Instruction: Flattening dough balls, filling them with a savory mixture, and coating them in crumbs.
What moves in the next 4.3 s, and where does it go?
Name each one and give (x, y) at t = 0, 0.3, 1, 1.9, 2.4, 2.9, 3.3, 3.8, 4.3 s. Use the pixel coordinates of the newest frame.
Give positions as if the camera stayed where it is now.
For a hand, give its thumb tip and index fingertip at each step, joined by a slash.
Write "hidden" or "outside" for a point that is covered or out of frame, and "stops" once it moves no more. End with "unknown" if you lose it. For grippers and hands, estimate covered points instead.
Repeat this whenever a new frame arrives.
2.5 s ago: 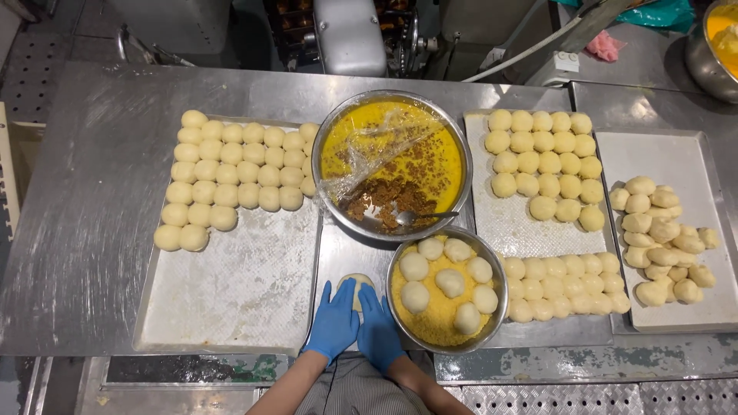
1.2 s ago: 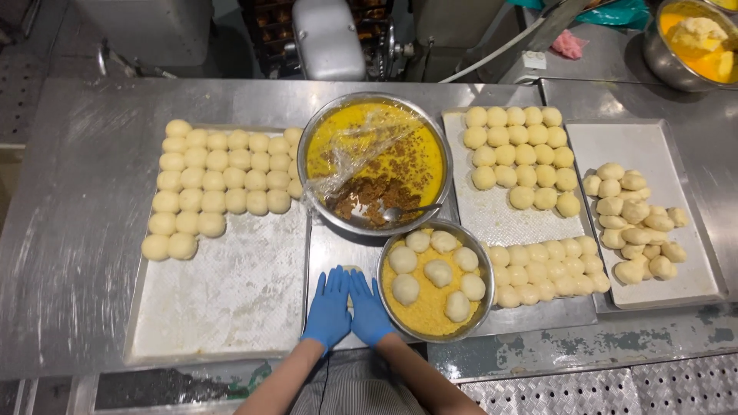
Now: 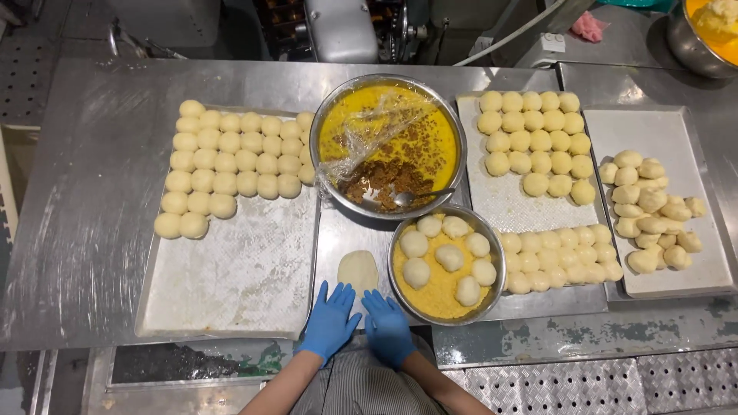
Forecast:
dough piece with filling: (357, 274) (362, 274) (357, 272) (366, 292) (375, 261) (425, 288) (421, 282) (395, 253) (345, 249)
left hand: (359, 317)/(354, 291) (359, 291)/(356, 259) (354, 312)/(348, 281) (361, 286)/(358, 279) (353, 251)/(375, 240) (403, 276)/(419, 271) (410, 267)/(402, 251) (392, 263)/(400, 251) (339, 256)/(344, 240)
right hand: (369, 321)/(365, 294) (367, 296)/(364, 269) (368, 308)/(367, 281) (368, 296)/(369, 276) (396, 296)/(398, 267) (449, 269)/(446, 256) (440, 264)/(437, 260) (434, 240)/(445, 212) (424, 189)/(439, 177)

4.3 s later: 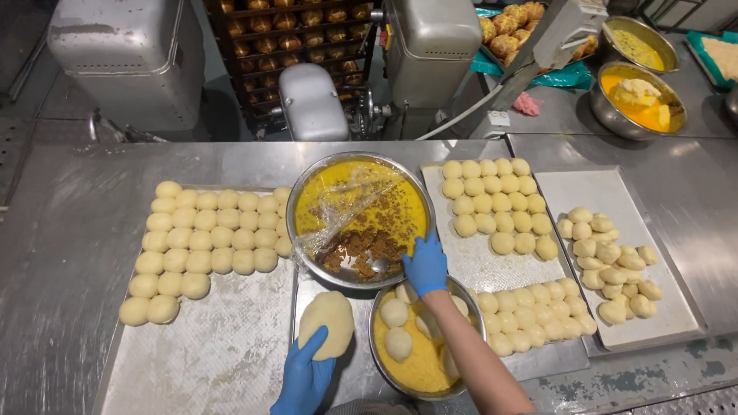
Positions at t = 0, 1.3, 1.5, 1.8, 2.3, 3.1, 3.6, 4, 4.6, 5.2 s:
dough piece with filling: (326, 324) (309, 317) (307, 321) (309, 318) (304, 319) (300, 316) (299, 310) (326, 277) (336, 257) (281, 291)
metal spoon: (394, 263) (371, 252) (368, 259) (382, 254) (357, 259) (362, 260) (357, 270) (370, 253) (352, 254) (351, 267)
left hand: (321, 332)/(325, 313) (286, 322)/(305, 308) (271, 326)/(300, 311) (279, 321)/(300, 305) (275, 324)/(294, 307) (271, 323)/(290, 307) (271, 311)/(288, 296) (306, 267)/(322, 260) (311, 251)/(330, 241) (255, 293)/(272, 277)
right hand: (401, 256)/(414, 243) (383, 253)/(373, 242) (380, 266)/(369, 260) (392, 262)/(390, 258) (362, 268)/(359, 266) (371, 266)/(370, 269) (367, 275)/(362, 268) (385, 260)/(379, 254) (375, 273)/(370, 255) (359, 274)/(354, 268)

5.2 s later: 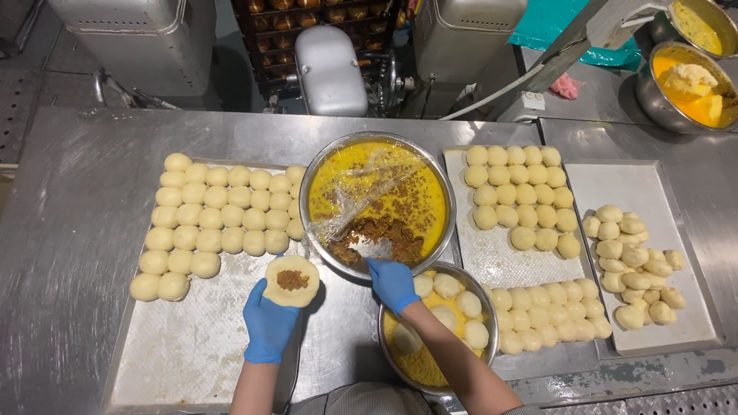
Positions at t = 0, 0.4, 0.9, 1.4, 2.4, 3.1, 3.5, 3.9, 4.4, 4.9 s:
dough piece with filling: (291, 281) (305, 274) (351, 252) (348, 251) (357, 251) (372, 302) (399, 334) (398, 356) (397, 362) (404, 348)
metal spoon: (363, 257) (373, 265) (370, 249) (366, 259) (400, 252) (401, 261) stops
left hand: (263, 282)/(281, 265) (279, 272)/(296, 253) (327, 245)/(347, 235) (324, 242)/(342, 228) (346, 248)/(350, 228) (373, 302)/(371, 271) (401, 329)/(399, 299) (399, 351)/(405, 326) (393, 355)/(399, 318) (397, 345)/(400, 323)
right hand: (372, 267)/(367, 260) (388, 269)/(380, 264) (390, 274)/(385, 255) (387, 297)/(384, 277) (416, 269)/(416, 254) (409, 312)/(407, 299) (413, 339)/(418, 325) (417, 358)/(413, 341) (412, 365)/(411, 345) (423, 362)/(425, 347)

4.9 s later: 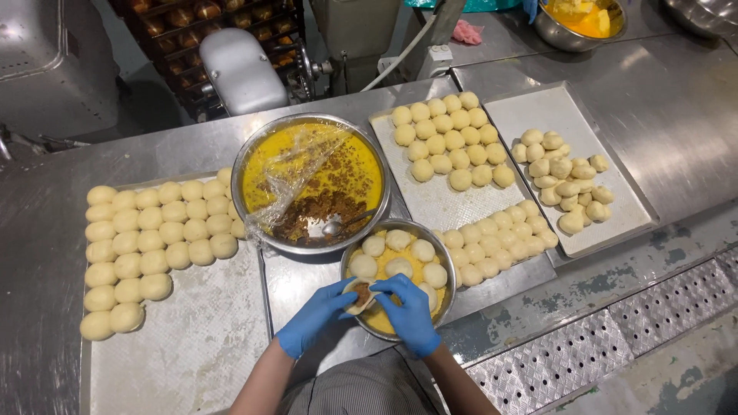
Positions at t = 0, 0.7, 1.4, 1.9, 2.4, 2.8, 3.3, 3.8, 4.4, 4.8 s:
dough piece with filling: (360, 296) (374, 281) (379, 288) (380, 289) (372, 293) (374, 294) (372, 291) (374, 296) (361, 279) (356, 271)
left hand: (354, 296)/(357, 279) (364, 284)/(364, 279) (375, 292)/(375, 275) (377, 291)/(380, 258) (367, 270)/(388, 258) (359, 266)/(379, 274) (356, 269)/(378, 272) (361, 272)/(381, 270) (338, 269)/(356, 254) (349, 261)/(351, 241)
right hand: (375, 300)/(374, 287) (387, 288)/(386, 272) (387, 293)/(389, 277) (383, 296)/(385, 286) (384, 290)/(381, 276) (378, 303)/(375, 284) (378, 296)/(372, 277) (377, 289)/(374, 271) (364, 311)/(374, 269) (373, 329)/(363, 293)

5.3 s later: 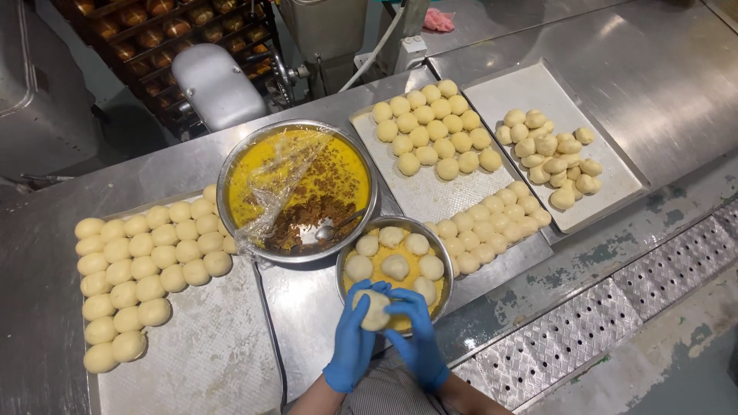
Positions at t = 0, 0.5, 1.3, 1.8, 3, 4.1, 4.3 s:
dough piece with filling: (371, 309) (381, 308) (394, 306) stops
filled dough ball: (417, 243) (417, 243) (413, 243) (414, 244) (407, 249) (405, 253) (405, 256)
left hand: (365, 299)/(372, 283) (373, 310)/(368, 277) (397, 286)/(388, 258) (390, 289)/(380, 262) (392, 291)/(393, 265) (386, 291)/(391, 267) (385, 291)/(390, 267)
right hand: (384, 327)/(389, 297) (386, 321)/(381, 289) (408, 253)/(406, 229) (403, 264)/(408, 235) (401, 262)/(402, 238) stops

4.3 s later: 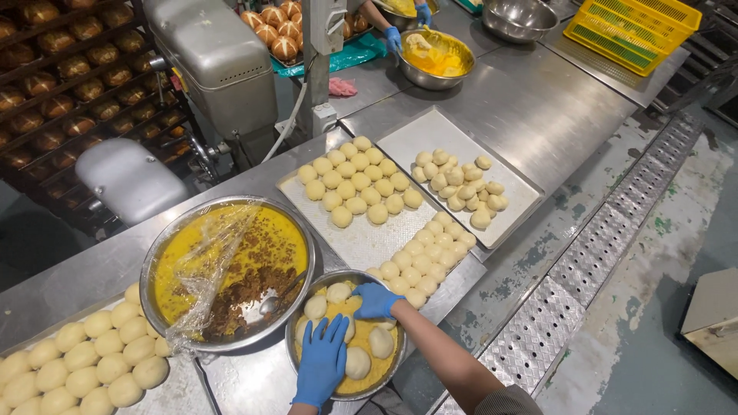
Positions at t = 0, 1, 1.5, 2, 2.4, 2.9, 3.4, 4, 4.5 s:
filled dough ball: (357, 304) (361, 296) (363, 280) (366, 213) stops
filled dough ball: (345, 329) (345, 329) (345, 329) (345, 329) (345, 329) (345, 329) (345, 329) (345, 321) (352, 315)
left hand: (343, 346)/(343, 320) (343, 330)/(346, 310) (346, 340)/(336, 311) (349, 328)/(336, 302) (349, 326)/(336, 300) (353, 326)/(342, 304) (361, 321)/(340, 302) (362, 321)/(317, 302) (335, 329)/(309, 312)
right hand: (353, 316)/(354, 292) (360, 308)/(363, 284) (364, 286)/(358, 267) (366, 223)/(363, 200) (411, 196)/(426, 187) (391, 202)/(398, 183) (361, 311)/(355, 294) (370, 327)/(359, 294) (345, 326)/(349, 302)

